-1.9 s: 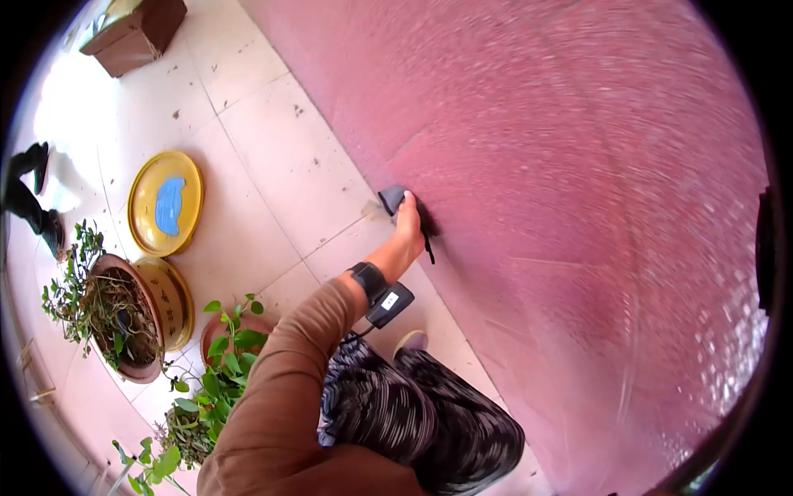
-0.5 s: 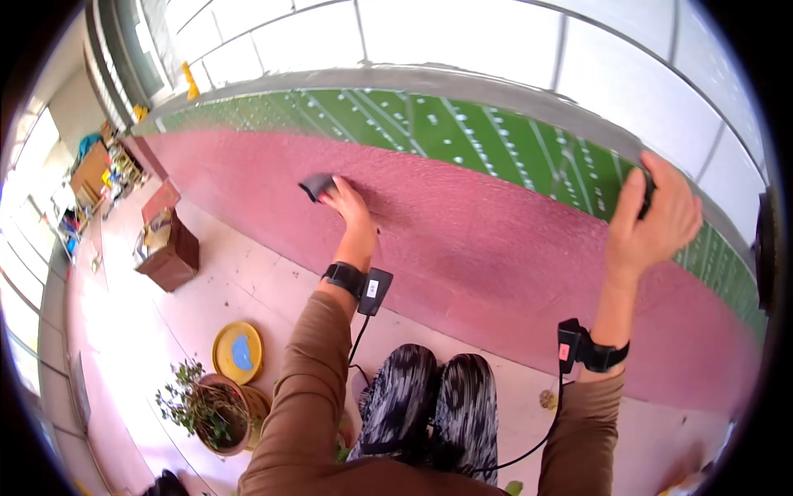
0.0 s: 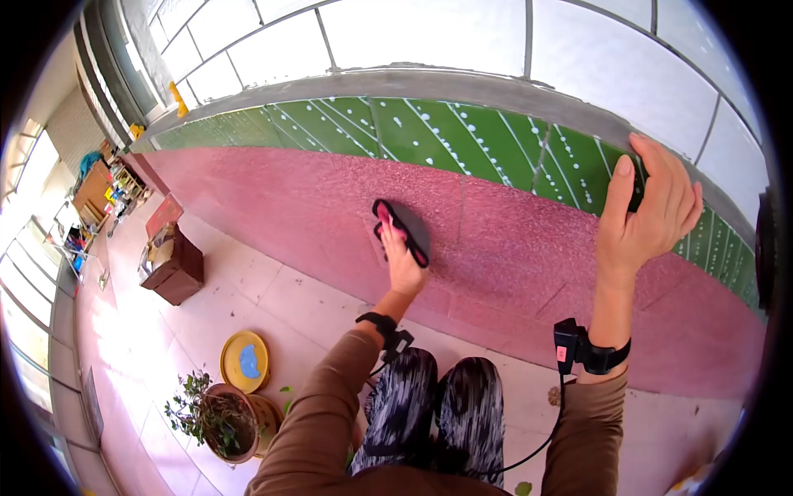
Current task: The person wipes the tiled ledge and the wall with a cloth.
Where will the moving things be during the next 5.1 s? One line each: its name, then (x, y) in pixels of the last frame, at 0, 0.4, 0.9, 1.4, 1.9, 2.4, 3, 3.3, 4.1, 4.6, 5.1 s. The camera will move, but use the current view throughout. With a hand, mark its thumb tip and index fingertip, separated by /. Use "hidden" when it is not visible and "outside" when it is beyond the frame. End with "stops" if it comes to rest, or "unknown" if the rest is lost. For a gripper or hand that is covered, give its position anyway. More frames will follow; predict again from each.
pink and grey cleaning cloth: (400, 232) (337, 202) (477, 219) (458, 201) (437, 254) (490, 300) (617, 381) (656, 379) (686, 310) (635, 327) (677, 308)
left hand: (427, 245)/(393, 221) (368, 201)/(365, 205) (490, 244)/(487, 224) (448, 213)/(462, 196) (435, 266)/(437, 256) (457, 282)/(464, 280) (609, 409)/(621, 385) (693, 309)/(727, 284) (667, 212)/(697, 149) (657, 202)/(675, 146) (642, 191)/(655, 147)
right hand: (625, 156)/(634, 141) (631, 156)/(642, 147) (634, 164)/(650, 154) (637, 170)/(651, 154) (643, 171)/(661, 162) (542, 340)/(559, 304) (612, 406)/(597, 377) (669, 404)/(676, 373) (674, 275)/(695, 274) (643, 308)/(646, 311) (667, 285)/(691, 289)

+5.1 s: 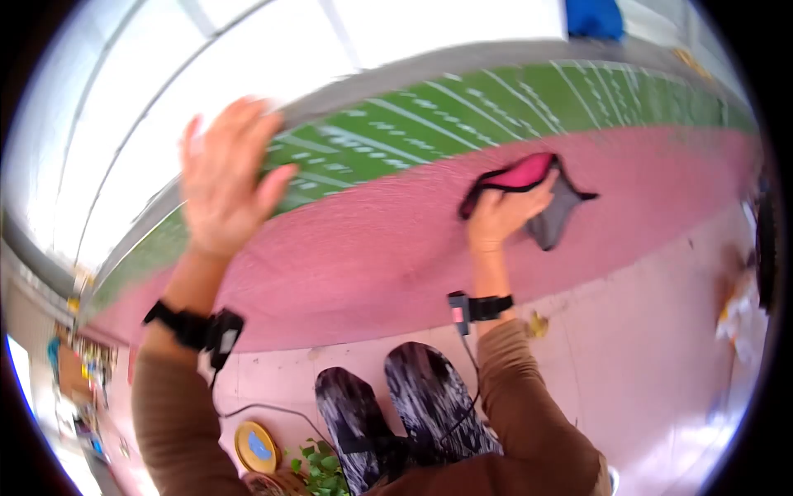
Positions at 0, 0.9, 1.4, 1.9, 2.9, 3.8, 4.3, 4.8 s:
pink and grey cleaning cloth: (528, 193) (561, 182) (522, 272) (475, 273) (481, 304) hidden hidden (440, 265)
left hand: (290, 161)/(272, 116) (273, 153)/(268, 103) (213, 156)/(203, 126) (238, 151)/(228, 122) (270, 160)/(260, 108) unknown
right hand: (496, 181)/(533, 162) (520, 164)/(543, 156) (524, 264)/(535, 269) (494, 257)/(495, 268) (510, 286)/(499, 275) unknown

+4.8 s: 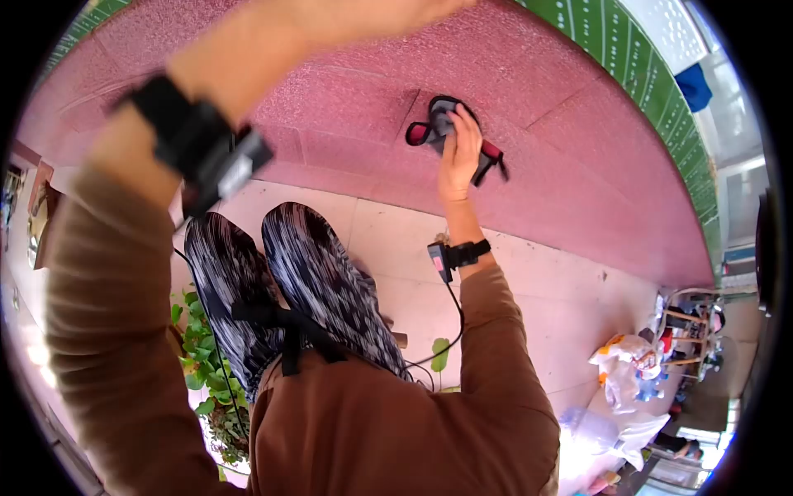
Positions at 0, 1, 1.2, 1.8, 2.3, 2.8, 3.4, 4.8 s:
pink and grey cleaning cloth: (451, 131) (415, 192) (440, 186) (507, 150) (416, 131) (429, 30) (344, 130) (271, 23)
left hand: (485, 11)/outside (385, 194)/(380, 182) (400, 202)/(392, 196) (283, 183)/(290, 154) (193, 205)/(187, 181) (181, 153)/(174, 134) (68, 91)/(105, 51) (153, 135)/(168, 124)
right hand: (448, 132)/(451, 114) (443, 188)/(419, 179) (453, 204)/(434, 193) (490, 150)/(477, 132) (413, 148)/(406, 140) (426, 44)/(440, 26) (334, 136)/(329, 130) (276, 37)/(262, 10)

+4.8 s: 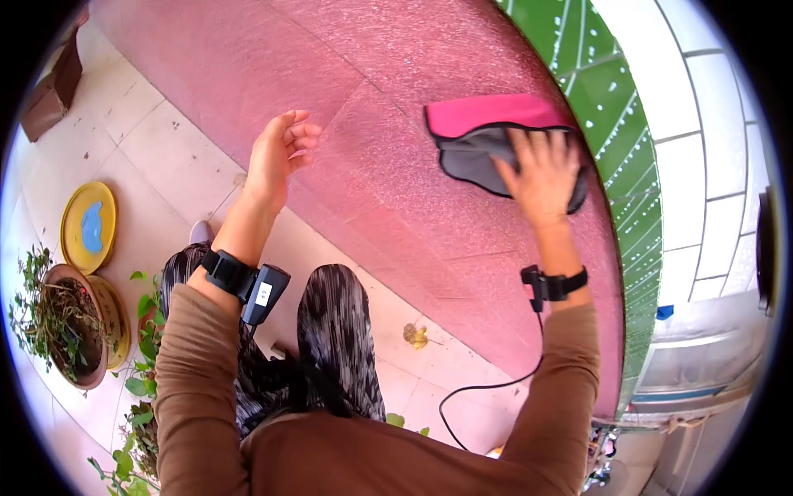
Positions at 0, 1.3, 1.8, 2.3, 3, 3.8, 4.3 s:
pink and grey cleaning cloth: (502, 145) (473, 191) (481, 193) (432, 177) (423, 59) (466, 215) (353, 129)
left hand: (288, 115)/(308, 115) (284, 108)/(301, 107) (293, 111)/(310, 111) (273, 95)/(293, 94) (269, 98)/(289, 96) (269, 101)/(288, 98) (249, 92)/(272, 86)
right hand: (492, 158)/(507, 128) (470, 203)/(484, 186) (476, 209)/(481, 181) (423, 193)/(423, 169) (410, 68)/(423, 32) (460, 224)/(464, 207) (352, 150)/(343, 119)

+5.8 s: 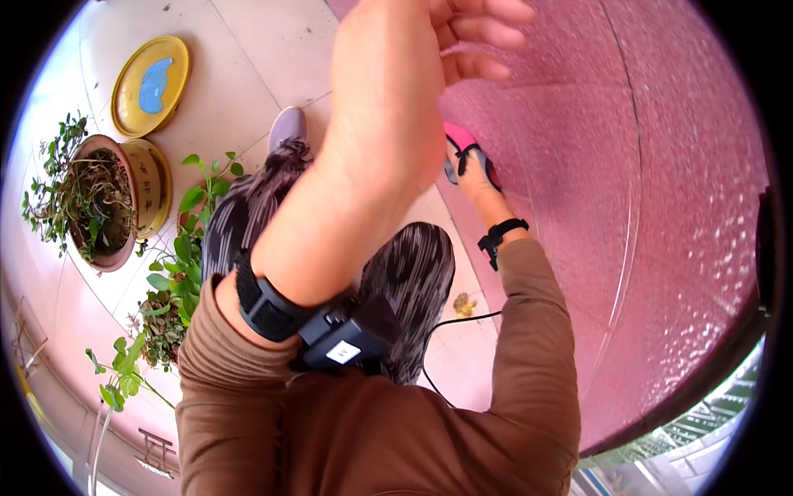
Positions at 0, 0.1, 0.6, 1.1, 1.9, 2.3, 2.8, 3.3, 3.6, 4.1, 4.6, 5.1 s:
pink and grey cleaning cloth: (466, 154) (463, 148) (455, 164) (512, 258) (567, 264) (620, 330) (615, 371) (558, 323) (621, 403) (568, 345) (547, 304) (587, 361)
left hand: outside outside outside outside/(488, 5) (524, 46)/(528, 47) (506, 49)/(509, 48) (522, 60)/(520, 56) (512, 54)/(518, 57) (520, 65)/(522, 64) (517, 69)/(520, 69) (515, 63)/(518, 63) (496, 44)/(504, 50)
right hand: (444, 160)/(436, 139) (437, 155)/(429, 137) (443, 174)/(440, 167) (506, 271)/(510, 259) (560, 267)/(564, 260) (606, 328)/(619, 329) (624, 348)/(627, 358) (578, 336)/(570, 326) (638, 387)/(638, 386) (579, 332)/(583, 343) (570, 308)/(572, 313) (602, 333)/(601, 342)

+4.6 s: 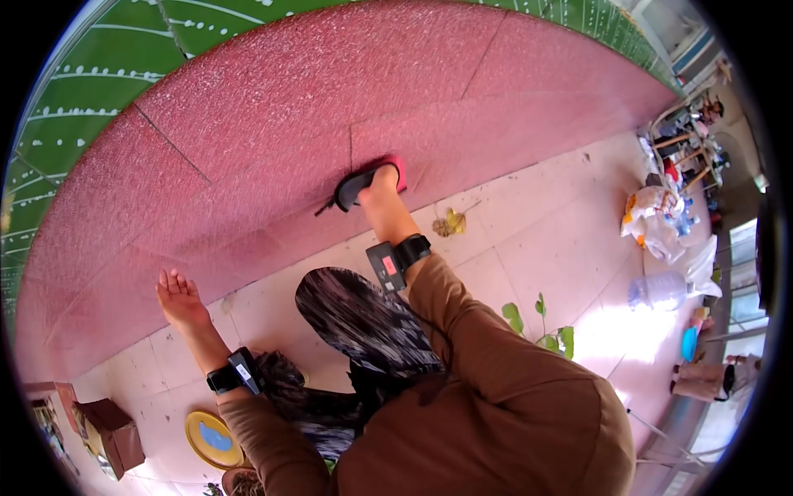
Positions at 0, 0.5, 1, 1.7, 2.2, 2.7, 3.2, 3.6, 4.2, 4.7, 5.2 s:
pink and grey cleaning cloth: (369, 182) (461, 106) (400, 192) (431, 227) (422, 231) (476, 196) (539, 38) (479, 134) (573, 52) (497, 147) (545, 95)
left hand: (157, 284)/(162, 269) (153, 291)/(159, 276) (152, 302)/(157, 288) (376, 245)/(359, 205) (430, 227)/(422, 213) (461, 259)/(456, 227) (392, 276)/(381, 256) (407, 251)/(409, 238) (435, 252)/(433, 241) (423, 252)/(426, 240) (425, 256)/(425, 245)
right hand: (372, 154)/(390, 142) (414, 95)/(437, 89) (419, 170)/(404, 171) (441, 208)/(418, 199) (465, 238)/(465, 228) (503, 184)/(472, 172) (519, 25)/(538, 19) (479, 123)/(490, 129) (559, 37)/(575, 36) (500, 136)/(504, 141) (546, 84)/(553, 88)

